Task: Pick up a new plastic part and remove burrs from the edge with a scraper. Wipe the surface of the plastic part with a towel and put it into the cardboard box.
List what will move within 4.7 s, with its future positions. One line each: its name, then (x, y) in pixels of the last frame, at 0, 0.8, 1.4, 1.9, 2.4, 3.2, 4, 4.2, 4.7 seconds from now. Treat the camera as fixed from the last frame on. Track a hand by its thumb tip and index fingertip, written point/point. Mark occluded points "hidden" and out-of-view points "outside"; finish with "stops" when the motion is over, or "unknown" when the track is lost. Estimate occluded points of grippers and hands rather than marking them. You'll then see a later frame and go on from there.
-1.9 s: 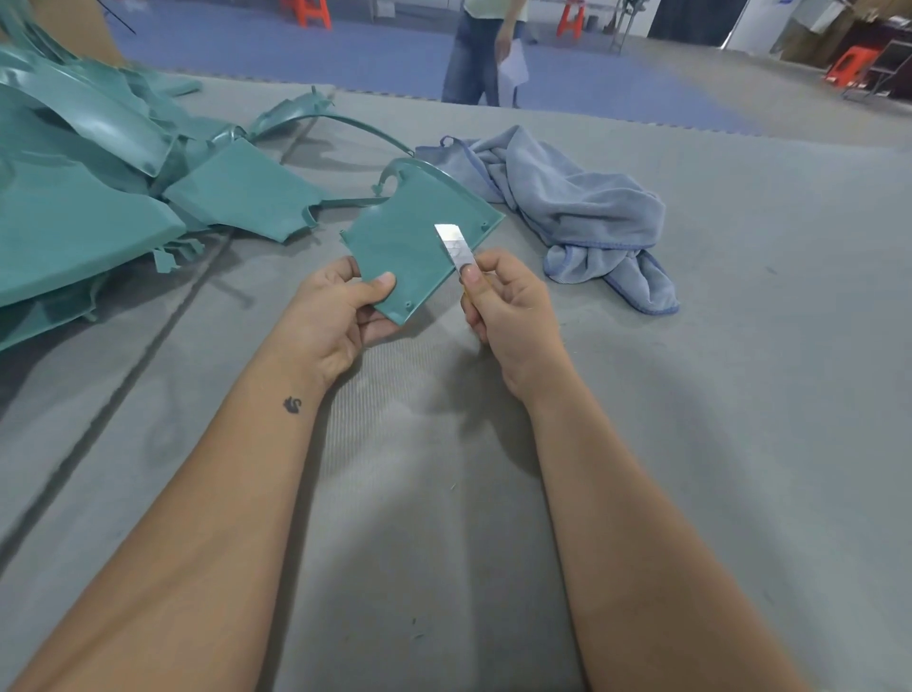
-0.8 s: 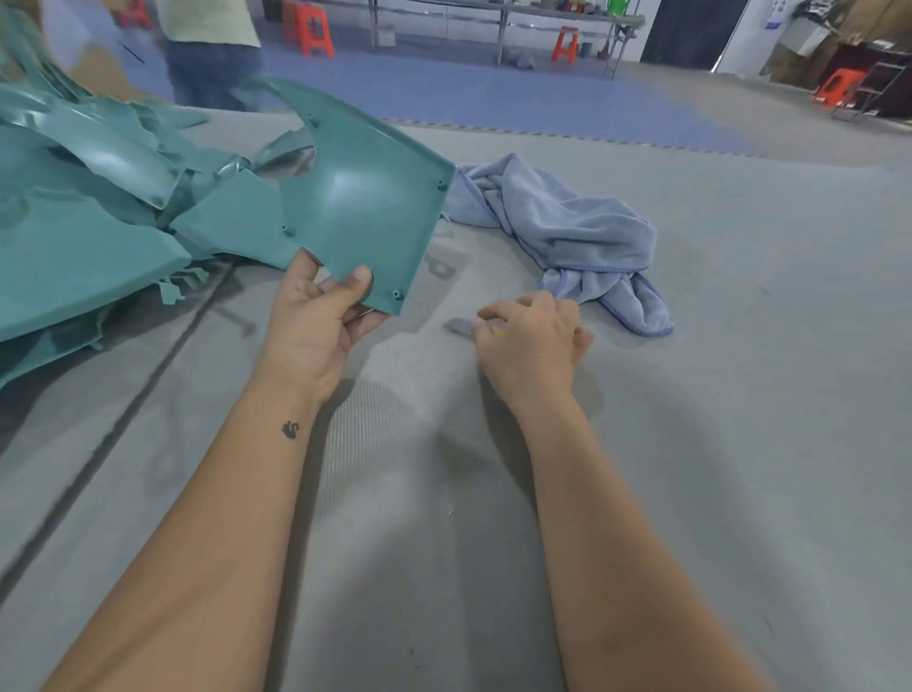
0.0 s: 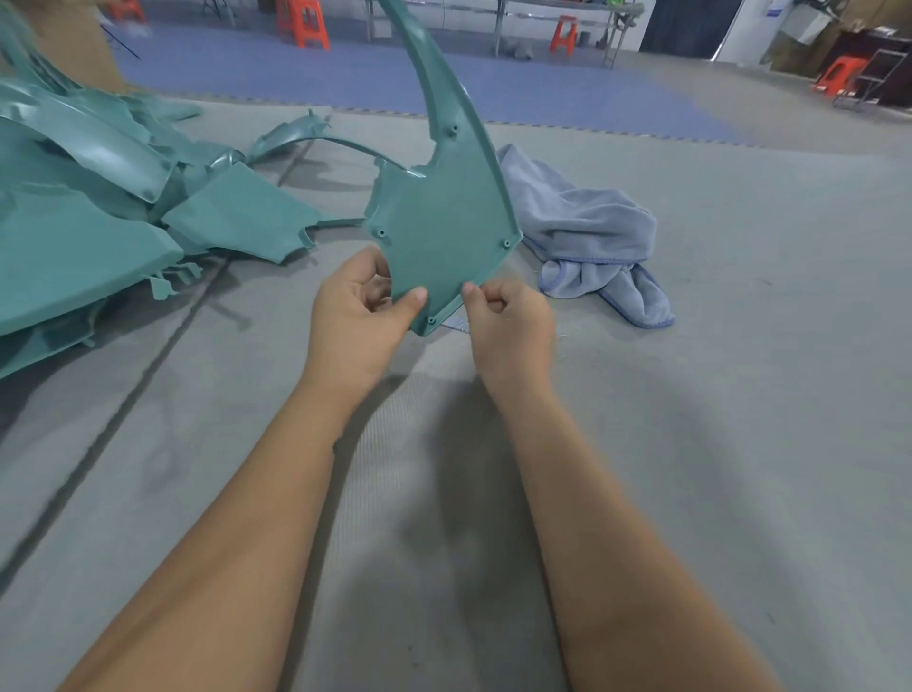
teal plastic part with long curved arm: (447, 225) (509, 203) (393, 276) (399, 288) (364, 271) (374, 298) (372, 280) (379, 282) (334, 255)
blue-grey towel: (587, 235) (587, 235) (587, 235) (548, 196) (462, 225) (471, 247) (546, 241) (565, 239) (452, 252)
left hand: (421, 294)/(421, 266) (341, 250)/(380, 267) (371, 296)/(372, 273) (379, 299)/(378, 275) (352, 288)/(365, 278) (339, 277)/(343, 272) (330, 270)/(332, 255) (343, 278)/(336, 248) (324, 244)/(388, 246)
right hand: (468, 281)/(471, 313) (523, 267)/(526, 253) (568, 294)/(556, 274) (565, 272)/(561, 242) (360, 321)/(359, 284) (534, 280)/(531, 312) unknown

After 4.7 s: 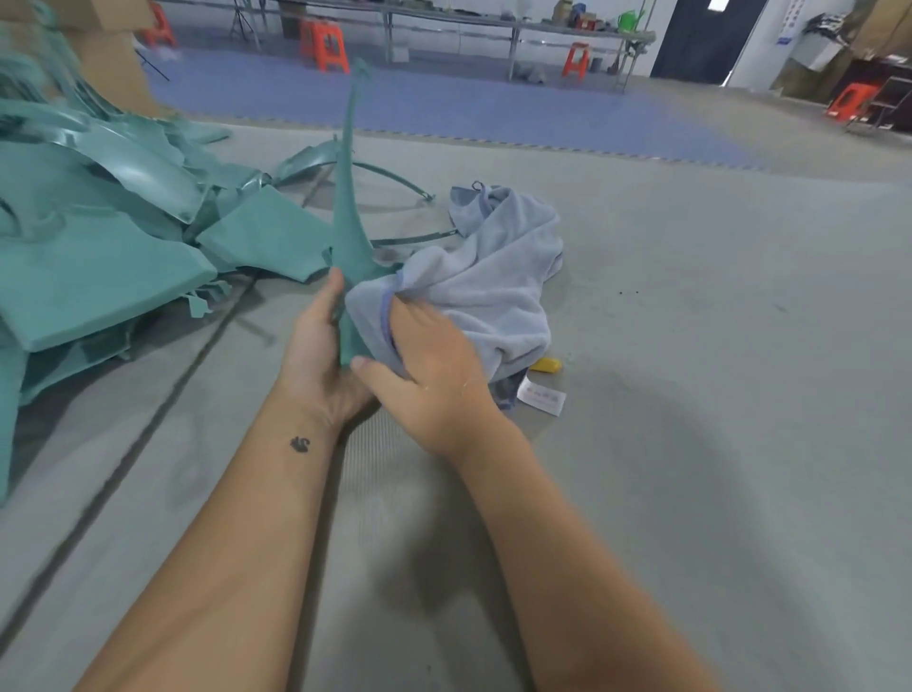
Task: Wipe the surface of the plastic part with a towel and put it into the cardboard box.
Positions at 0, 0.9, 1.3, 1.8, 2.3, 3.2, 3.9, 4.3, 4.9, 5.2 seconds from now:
teal plastic part with long curved arm: (359, 278) (387, 318) (401, 324) (399, 329) (409, 338) (401, 336) (398, 333) (387, 317) (367, 326) (332, 285)
blue-grey towel: (482, 285) (503, 272) (507, 271) (508, 274) (503, 263) (494, 261) (496, 267) (493, 301) (490, 308) (476, 307)
left hand: (350, 268)/(411, 270) (379, 282)/(415, 276) (381, 282)/(414, 271) (385, 288)/(416, 283) (397, 300)/(418, 288) (384, 308)/(400, 300) (356, 300)/(369, 281) (350, 289)/(351, 269) (342, 293)/(389, 294) (315, 288)/(374, 288)
right hand: (360, 357)/(370, 326) (403, 317)/(425, 267) (426, 310)/(433, 275) (438, 315)/(438, 281) (453, 276)/(448, 297) (436, 314)/(442, 285) (499, 299)/(502, 310) (473, 312)/(439, 304) (406, 335)/(413, 308) (357, 341)/(346, 312)

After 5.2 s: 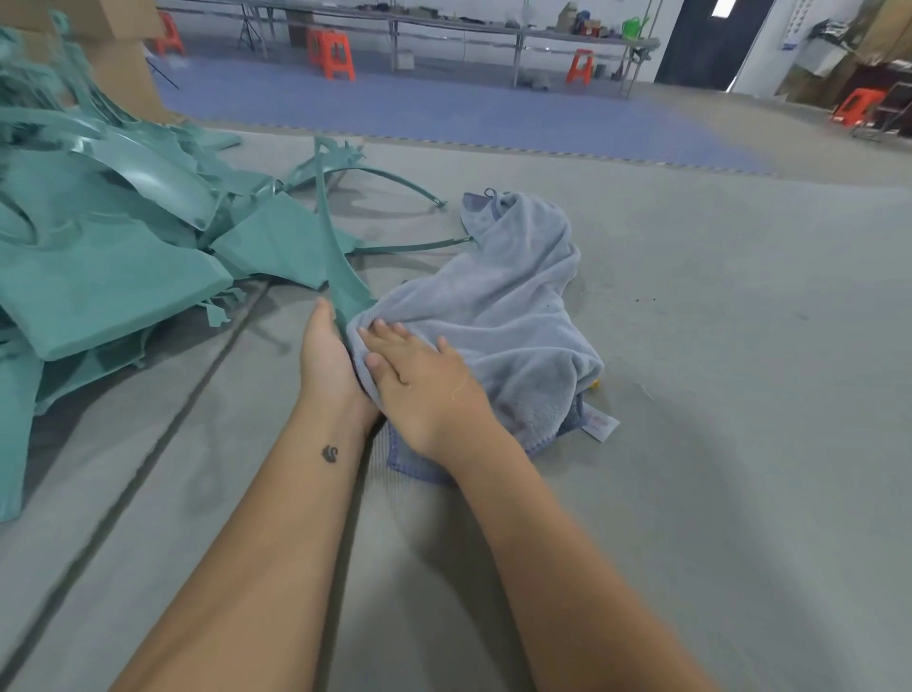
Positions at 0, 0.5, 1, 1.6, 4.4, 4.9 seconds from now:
teal plastic part with long curved arm: (348, 293) (395, 334) (357, 274) (391, 251) hidden hidden
blue-grey towel: (499, 317) (537, 302) (498, 326) (514, 319) (537, 305) (526, 303)
left hand: (331, 296)/(390, 295) (350, 301)/(374, 294) (323, 280)/(401, 292) (357, 286)/(433, 298) unknown
right hand: (374, 350)/(362, 320) (492, 318)/(485, 349) (366, 364)/(353, 328) (412, 327)/(394, 300) (410, 322)/(409, 339) (426, 320)/(433, 350)

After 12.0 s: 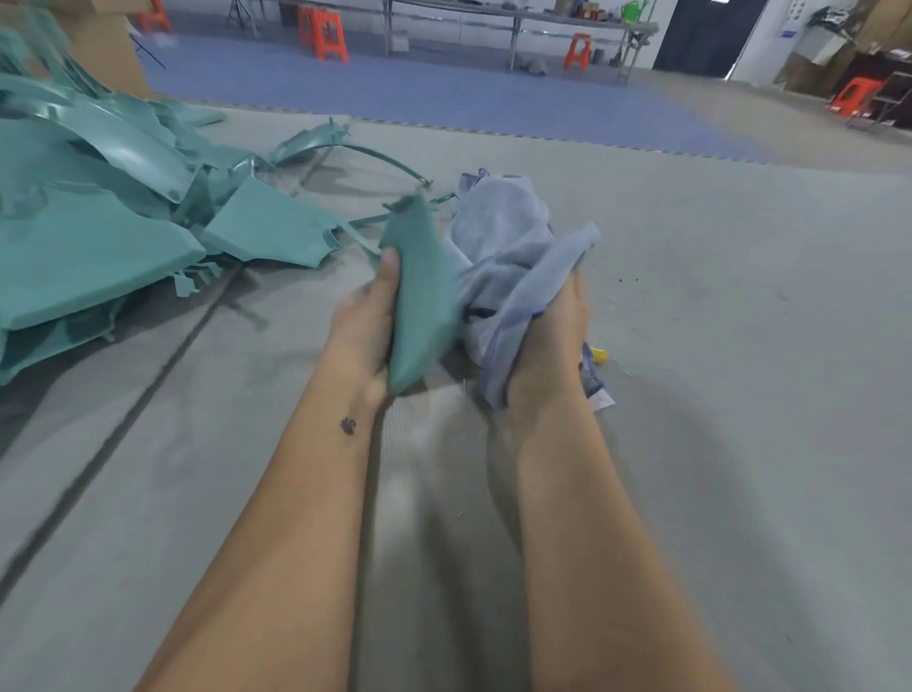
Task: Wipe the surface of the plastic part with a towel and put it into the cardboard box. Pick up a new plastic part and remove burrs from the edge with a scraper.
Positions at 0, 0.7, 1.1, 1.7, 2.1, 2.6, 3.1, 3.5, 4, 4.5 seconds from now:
teal plastic part with long curved arm: (422, 293) (430, 285) (443, 313) (432, 287) (494, 305) outside outside outside hidden hidden
blue-grey towel: (513, 271) (524, 276) (520, 252) (510, 270) (510, 270) (510, 270) (510, 270) (510, 270) (510, 270) (502, 306)
left hand: (397, 252)/(422, 285) (387, 283)/(388, 270) (408, 294)/(423, 283) (376, 296)/(390, 279) (400, 260)/(412, 254) (892, 458)/(884, 426) outside outside (847, 443)/(895, 457) (416, 325)/(384, 298)
right hand: (550, 245)/(521, 261) (469, 253)/(470, 250) (516, 281)/(527, 280) (469, 296)/(463, 271) (561, 296)/(562, 288) outside outside outside (883, 443)/(829, 440) (353, 366)/(353, 312)

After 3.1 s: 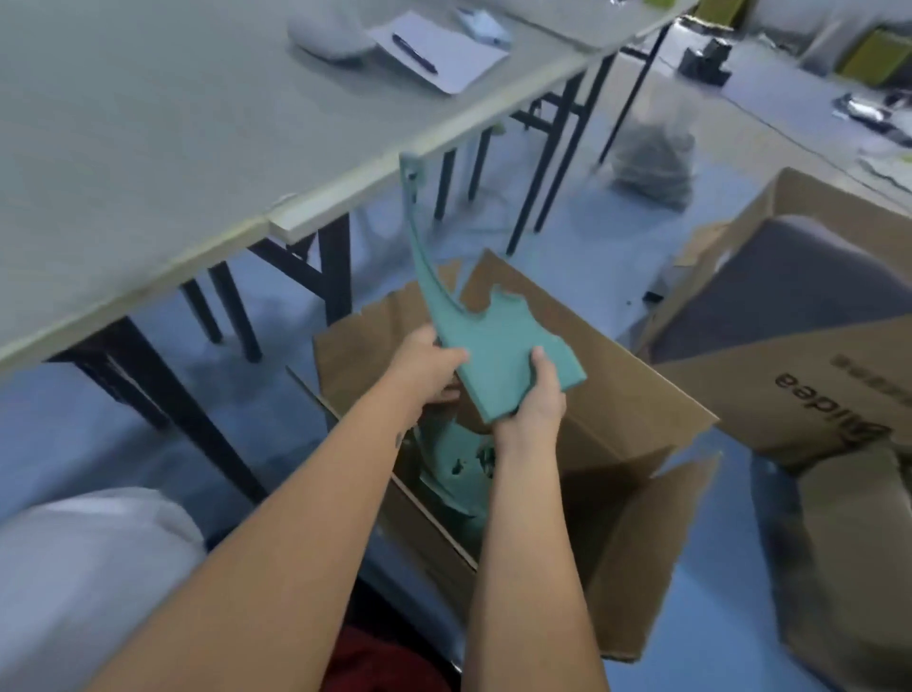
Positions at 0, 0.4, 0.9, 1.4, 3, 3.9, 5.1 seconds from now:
teal plastic part with long curved arm: (504, 351) (458, 450) hidden hidden hidden hidden hidden
left hand: (467, 356)/(473, 336) (462, 370)/(463, 383) outside outside unknown
right hand: (522, 350)/(518, 348) (500, 374)/(516, 368) outside outside unknown

